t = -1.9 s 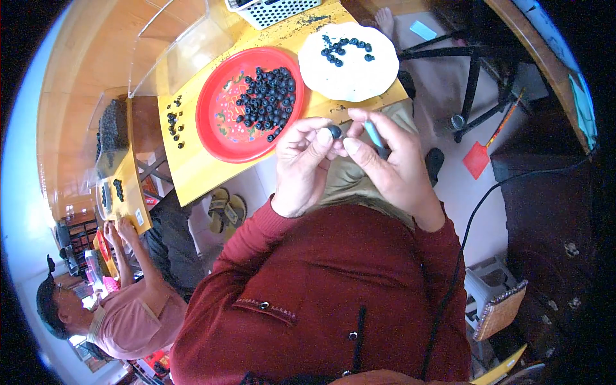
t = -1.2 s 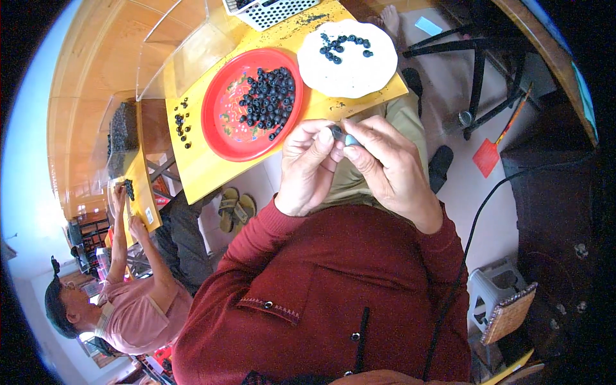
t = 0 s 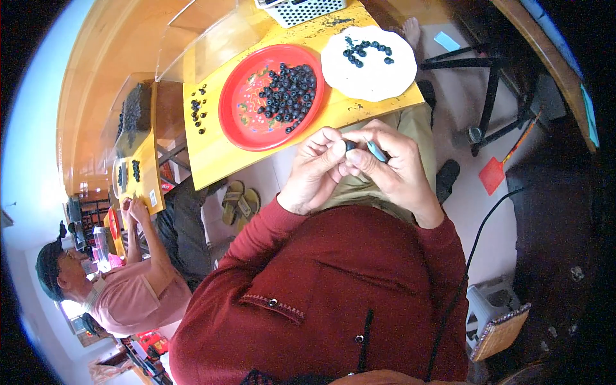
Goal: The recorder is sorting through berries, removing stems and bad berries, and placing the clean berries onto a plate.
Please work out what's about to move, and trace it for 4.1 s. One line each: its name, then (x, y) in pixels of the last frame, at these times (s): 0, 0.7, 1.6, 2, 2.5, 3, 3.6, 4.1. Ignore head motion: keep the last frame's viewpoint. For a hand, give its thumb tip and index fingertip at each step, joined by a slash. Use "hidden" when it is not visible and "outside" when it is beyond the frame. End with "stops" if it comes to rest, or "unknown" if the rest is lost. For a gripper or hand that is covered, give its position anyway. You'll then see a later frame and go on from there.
teal utility knife: (376, 151) (367, 65) (352, 67) (368, 120) (383, 135) (398, 131) (378, 147) (370, 149)
dark round berry: (359, 64) hidden hidden (349, 117) (355, 138) (360, 141) (352, 135) (354, 137)
left hand: (337, 142)/(342, 142) (340, 156)/(338, 154) (348, 158)/(346, 157) (332, 125)/(339, 112) (340, 137)/(345, 134) (346, 140)/(350, 136) (339, 135)/(343, 127) (340, 137)/(346, 131)
right hand: (351, 154)/(348, 142) (363, 69)/(366, 56) (356, 73)/(363, 64) (349, 126)/(356, 116) (351, 149)/(351, 134) (365, 143)/(358, 136) (366, 153)/(368, 129) (372, 155)/(368, 137)

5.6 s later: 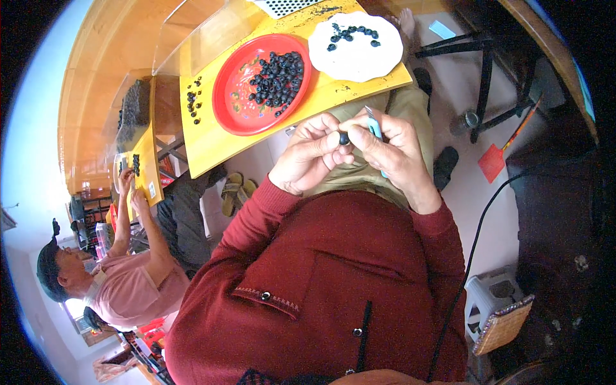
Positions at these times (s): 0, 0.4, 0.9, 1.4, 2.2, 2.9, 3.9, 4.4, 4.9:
teal utility knife: (375, 129) (359, 113) (381, 46) (379, 53) (359, 100) (378, 118) (374, 124) (377, 123) (388, 131)
dark round berry: (344, 139) (329, 112) hidden hidden hidden hidden hidden hidden hidden
dark round berry: (375, 43) (375, 43) (375, 43) (364, 63) (340, 109) (356, 112) (358, 120) stops
left hand: (331, 134)/(335, 130) (314, 127)/(326, 130) (331, 147)/(331, 144) (340, 153)/(340, 150) (318, 108)/(325, 100) (339, 110)/(346, 102) (345, 116)/(354, 109) stops
right hand: (350, 134)/(343, 136) (329, 118)/(333, 108) (375, 48)/(379, 36) (377, 58)/(382, 51) (326, 116)/(330, 99) (353, 122)/(354, 101) (371, 130)/(365, 109) (377, 129)/(371, 108) (371, 133)/(367, 111)

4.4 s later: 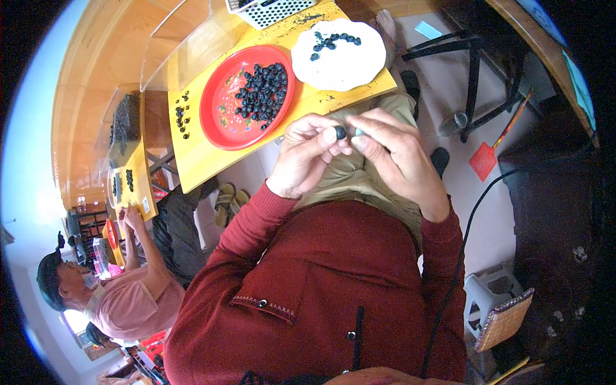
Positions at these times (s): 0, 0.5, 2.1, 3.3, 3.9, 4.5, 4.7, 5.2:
teal utility knife: (359, 133) (370, 140) (324, 59) (371, 114) (383, 115) (356, 123) stops
dark round berry: (315, 57) (315, 57) hidden (337, 118) (345, 120) (341, 113) stops
left hand: (328, 132)/(336, 127) (328, 132)/(334, 123) (322, 154)/(323, 156) (323, 116)/(329, 111) (332, 120)/(336, 111) (328, 113)/(336, 104) stops
right hand: (359, 139)/(353, 118) (352, 145)/(348, 122) (330, 63)/(325, 52) (338, 124)/(337, 116) (354, 119)/(347, 117) (355, 131)/(355, 105) stops

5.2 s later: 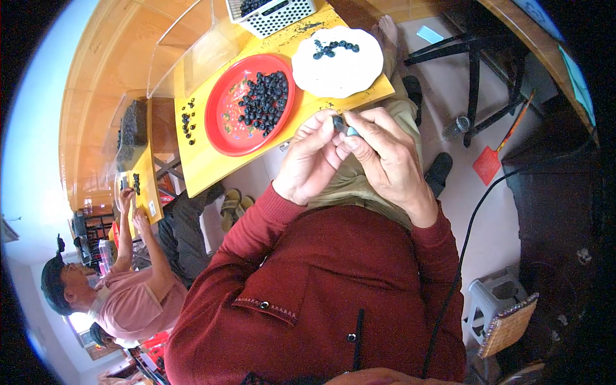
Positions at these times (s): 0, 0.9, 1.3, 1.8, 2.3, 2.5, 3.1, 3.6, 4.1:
teal utility knife: (351, 132) (372, 125) (358, 133) (339, 133) (315, 130) (293, 100) (359, 51) (366, 80) (365, 118)
dark round berry: (338, 122) (329, 119) (330, 127) (315, 135) (292, 133) (271, 102) hidden hidden hidden
dark round berry: (355, 48) (355, 48) (355, 48) (355, 48) (355, 48) (355, 48) (348, 65) (340, 82) (335, 117)
left hand: (324, 121)/(335, 113) (314, 123)/(326, 117) (318, 126)/(332, 120) (307, 134)/(315, 128) (282, 134)/(295, 128) (289, 134)/(303, 131) (330, 151)/(338, 148) (324, 133)/(331, 122) (326, 121)/(332, 112)
right hand: (352, 140)/(350, 115) (360, 126)/(361, 104) (333, 136)/(334, 120) (315, 139)/(315, 130) (288, 141)/(295, 130) (275, 107)/(281, 95) (360, 55)/(371, 52) (349, 83)/(346, 76) (335, 125)/(328, 109)

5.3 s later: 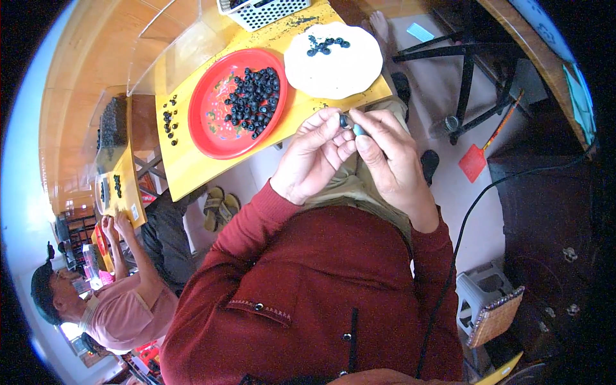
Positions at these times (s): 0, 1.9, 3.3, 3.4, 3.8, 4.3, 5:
teal utility knife: (358, 130) (388, 131) (335, 68) (332, 81) (308, 105) (299, 98) (332, 47)
dark round berry: (344, 120) (359, 129) (271, 103) (271, 103) (271, 103) hidden hidden
left hand: (329, 119)/(338, 113) (345, 130)/(357, 122) (293, 142)/(300, 141) (296, 140)/(304, 136) (304, 148)/(311, 145) (309, 150)/(315, 149) (316, 153)/(320, 150)
right hand: (357, 139)/(357, 112) (391, 137)/(387, 113) (312, 69)/(317, 66) (310, 84)/(313, 76) (305, 109)/(307, 91) (299, 103)/(302, 93) (329, 52)/(336, 47)

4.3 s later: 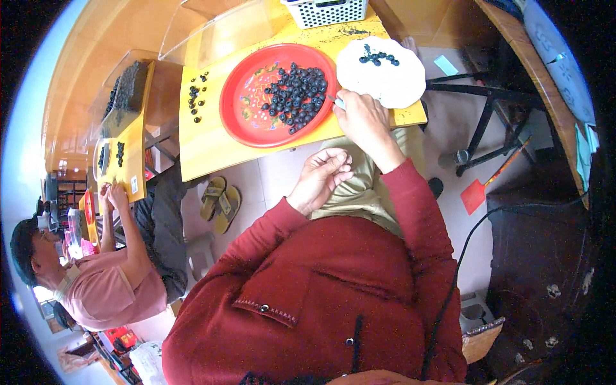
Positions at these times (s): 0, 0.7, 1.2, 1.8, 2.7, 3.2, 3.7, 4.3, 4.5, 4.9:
teal utility knife: (340, 103) (380, 64) (387, 78) (405, 126) (419, 138) (419, 137) (397, 132) (406, 135) (421, 130) (420, 153)
dark round berry: (396, 63) hidden hidden (368, 132) (380, 129) (380, 125) (383, 119) (391, 122) (397, 125) (398, 141)
left hand: (340, 156)/(346, 155) (345, 160)/(349, 157) (361, 184)/(364, 179) (366, 144)/(369, 124) (370, 128)/(377, 120) (370, 121)/(380, 116) (372, 115)/(381, 112) (384, 118)/(394, 115) (388, 122)/(398, 118) (388, 134)/(394, 128)
right hand: (340, 109)/(343, 99) (377, 67)/(383, 65) (387, 81)/(393, 80) (371, 131)/(370, 132) (392, 132)/(387, 128) (393, 127)/(387, 122) (397, 138)/(398, 118) (408, 139)/(409, 121) (420, 135)/(418, 120) (402, 150)/(404, 132)

